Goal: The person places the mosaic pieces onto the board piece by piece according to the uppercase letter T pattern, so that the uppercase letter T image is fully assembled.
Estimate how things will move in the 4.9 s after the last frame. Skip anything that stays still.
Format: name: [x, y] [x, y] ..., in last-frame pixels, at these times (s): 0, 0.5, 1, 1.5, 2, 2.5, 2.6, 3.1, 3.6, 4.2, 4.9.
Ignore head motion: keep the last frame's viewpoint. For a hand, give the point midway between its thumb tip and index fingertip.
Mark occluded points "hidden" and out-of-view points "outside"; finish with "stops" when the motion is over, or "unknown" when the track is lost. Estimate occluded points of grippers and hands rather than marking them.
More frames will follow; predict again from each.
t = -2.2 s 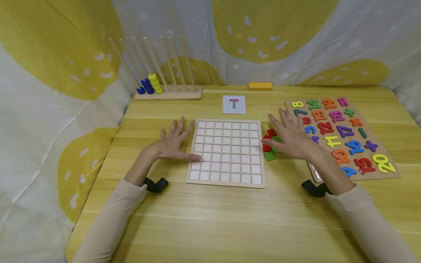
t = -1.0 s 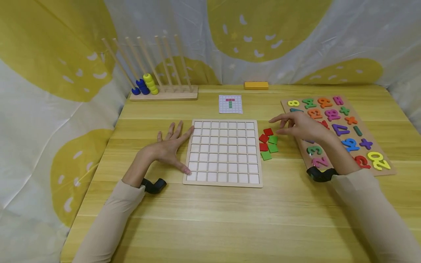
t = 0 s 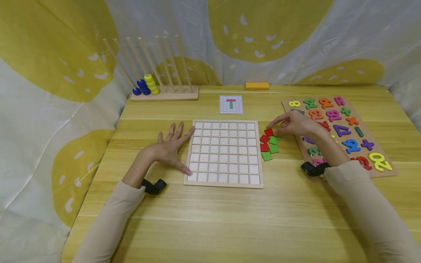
red square mosaic tile: [269, 132] [268, 132] [268, 132] [269, 131] [259, 125] [240, 129] [238, 129] [234, 132] stops
right hand: [267, 131] [267, 131] [266, 131] [268, 131] [257, 126] [237, 130] [235, 130] [231, 133] [230, 135] [238, 129] [259, 135]

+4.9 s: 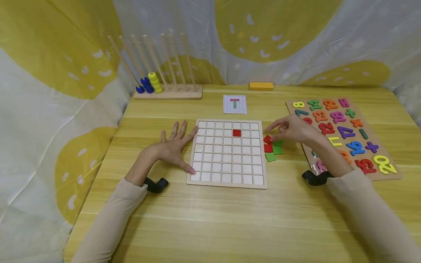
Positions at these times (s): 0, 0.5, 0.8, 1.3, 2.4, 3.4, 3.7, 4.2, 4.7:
red square mosaic tile: [268, 140] [268, 139] [268, 140] [268, 140] [267, 137] [267, 128] [255, 128] [238, 129] [229, 131]
right hand: [263, 135] [265, 139] [265, 139] [265, 140] [265, 138] [265, 130] [253, 130] [235, 130] [227, 132]

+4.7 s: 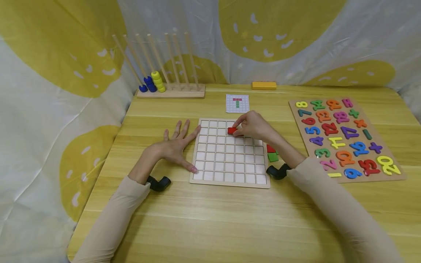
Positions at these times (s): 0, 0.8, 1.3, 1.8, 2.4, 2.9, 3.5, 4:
right hand: [229, 132] [228, 132] [227, 133] [228, 133] [235, 128] [262, 133] [267, 145] [267, 147]

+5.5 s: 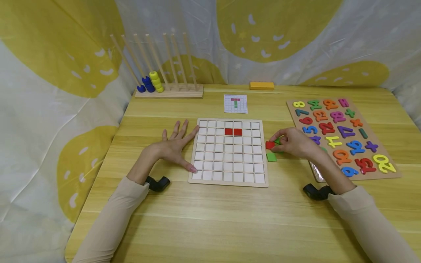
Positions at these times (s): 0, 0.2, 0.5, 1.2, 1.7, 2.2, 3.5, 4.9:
red square mosaic tile: [270, 145] [270, 142] [266, 137] [225, 130] [221, 130] stops
right hand: [267, 146] [268, 144] [264, 139] [222, 132] [218, 132] [216, 133] [215, 132] [279, 138]

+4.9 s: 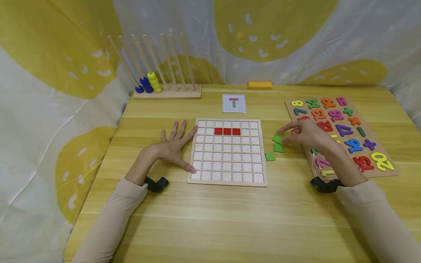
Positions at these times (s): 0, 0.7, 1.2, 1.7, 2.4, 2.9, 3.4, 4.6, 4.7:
green square mosaic tile: [278, 139] [276, 138] [278, 138] [276, 138] [256, 134] [232, 137] [227, 139] stops
right hand: [277, 137] [272, 138] [274, 138] [274, 139] [254, 136] [230, 139] [225, 141] stops

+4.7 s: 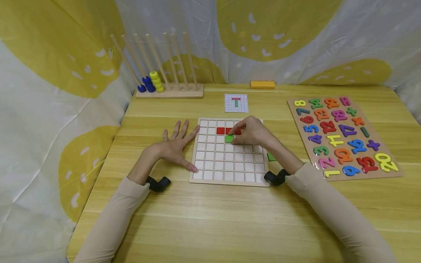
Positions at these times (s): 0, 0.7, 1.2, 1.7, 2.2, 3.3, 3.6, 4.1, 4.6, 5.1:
green square mosaic tile: [281, 148] [281, 148] [281, 148] [281, 148] [277, 142] [230, 147] stops
right hand: [227, 140] [272, 143] [277, 150] [278, 150] [273, 144] [226, 149] [226, 149] [226, 150] [226, 150] [246, 144]

